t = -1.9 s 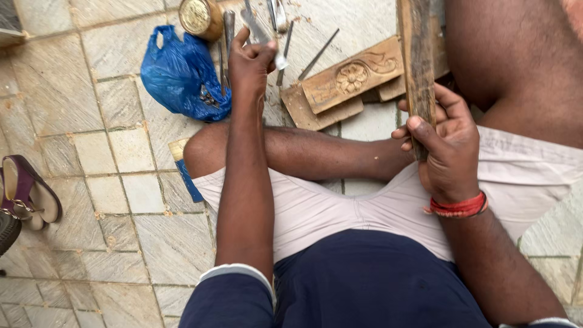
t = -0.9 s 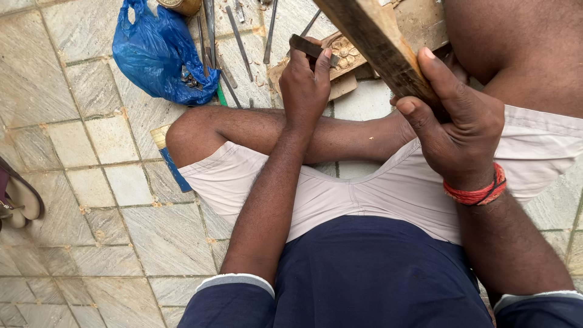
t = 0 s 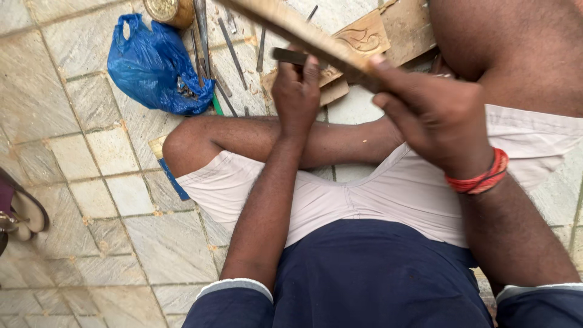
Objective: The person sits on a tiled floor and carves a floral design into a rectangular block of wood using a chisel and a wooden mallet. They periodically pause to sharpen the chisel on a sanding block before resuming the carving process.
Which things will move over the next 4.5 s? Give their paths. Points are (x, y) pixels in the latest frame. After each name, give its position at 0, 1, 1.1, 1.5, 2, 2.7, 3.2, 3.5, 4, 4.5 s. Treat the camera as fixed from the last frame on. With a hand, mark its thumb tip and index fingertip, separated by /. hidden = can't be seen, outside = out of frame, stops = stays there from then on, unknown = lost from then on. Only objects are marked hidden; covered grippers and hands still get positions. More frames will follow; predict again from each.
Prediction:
flat wooden mallet stick: (301, 35) (316, 32) (316, 41) (326, 36) (372, 37) (477, 20) (503, 15) (495, 27) (466, 43) (456, 46)
flat dark steel chisel: (297, 57) (310, 53) (314, 61) (315, 54) (294, 54) (328, 69) (308, 39) (354, 33) (356, 32) (366, 27)
wood block with floral carving: (346, 46) (346, 46) (346, 46) (346, 46) (346, 46) (356, 62) (343, 73) stops
left hand: (315, 58)/(305, 48) (322, 60)/(306, 45) (322, 60)/(305, 42) (325, 62)/(306, 42) (310, 54)/(303, 45) (340, 100)/(315, 64) (331, 45)/(314, 57) (356, 36)/(359, 29) (359, 30)/(358, 30) (376, 39)/(374, 31)
right hand: (379, 98)/(378, 62) (375, 94)/(379, 60) (376, 97)/(374, 62) (375, 90)/(377, 55) (398, 86)/(414, 45) (471, 49)/(475, 16) (500, 49)/(499, 16) (488, 54)/(494, 21) (451, 77)/(480, 39) (440, 70)/(474, 35)

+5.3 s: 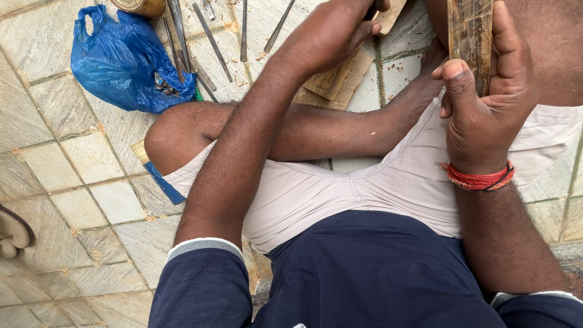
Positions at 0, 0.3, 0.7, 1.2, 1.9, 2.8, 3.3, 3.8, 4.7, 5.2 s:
flat wooden mallet stick: (470, 32) (474, 35) (429, 31) (441, 30) (490, 27) (417, 32) (306, 72) (261, 87) (262, 83) (472, 24)
flat dark steel chisel: (372, 11) (361, 13) (374, 9) (376, 10) (321, 1) (328, 65) (335, 69) (336, 64) (286, 43) (316, 34)
left hand: (385, 25)/(385, 6) (375, 17)/(366, 10) (381, 27)/outside (381, 32)/(385, 5) (342, 12)/(335, 6) (332, 50)/(328, 57) (341, 53)/(339, 67) (341, 53)/(339, 65) (295, 33)/(282, 28) (320, 39)/(315, 28)
right hand: (450, 60)/(492, 15) (453, 64)/(496, 16) (423, 72)/(462, 22) (416, 75)/(443, 30) (471, 57)/(522, 4) (415, 93)/(451, 50) (361, 139)/(340, 115) (359, 146)/(343, 125) (360, 158)/(363, 132) (449, 77)/(489, 33)

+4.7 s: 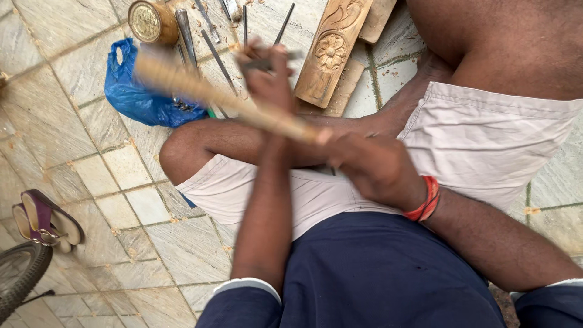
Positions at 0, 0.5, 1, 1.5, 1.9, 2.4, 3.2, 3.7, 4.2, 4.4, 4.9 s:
flat wooden mallet stick: (232, 102) (420, 30) (248, 76) (227, 137) (256, 98) (236, 115) (412, 32) (412, 35) (414, 35) (397, 38) (395, 38)
flat dark steel chisel: (270, 61) (296, 50) (304, 82) (301, 88) (303, 87) (302, 82) (299, 32) (331, 29) (332, 30) (337, 31) (337, 31)
left hand: (276, 52)/(265, 47) (300, 54)/(294, 44) (304, 80)/(299, 78) (306, 82)/(301, 88) (310, 82)/(303, 86) (310, 79)/(305, 82) (311, 41)/(292, 11) (331, 33)/(330, 24) (327, 33)/(332, 27) (332, 35)/(339, 29) (336, 37)/(338, 24)
right hand: (331, 161)/(324, 138) (405, 80)/(440, 35) (337, 143)/(327, 123) (308, 162)/(283, 154) (315, 146)/(292, 127) (309, 159)/(278, 142) (406, 65)/(435, 10) (403, 60)/(431, 12) (405, 63)/(436, 17) (394, 65)/(417, 23) (402, 63)/(413, 19)

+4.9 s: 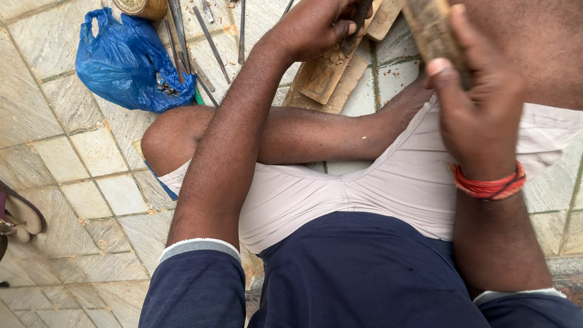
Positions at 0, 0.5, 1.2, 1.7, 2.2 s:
flat wooden mallet stick: (435, 32) (436, 32) (474, 30) (472, 18) (462, 19)
flat dark steel chisel: (359, 20) (361, 18) (334, 41) (235, 41) (294, 54)
left hand: (357, 26)/(361, 12) (355, 26)/(359, 13) (330, 50)/(334, 44) (231, 59)/(232, 47) (302, 54)/(294, 50)
right hand: (438, 60)/(460, 13) (442, 61)/(463, 22) (462, 51)/(492, 10) (465, 51)/(498, 5) (454, 49)/(488, 2)

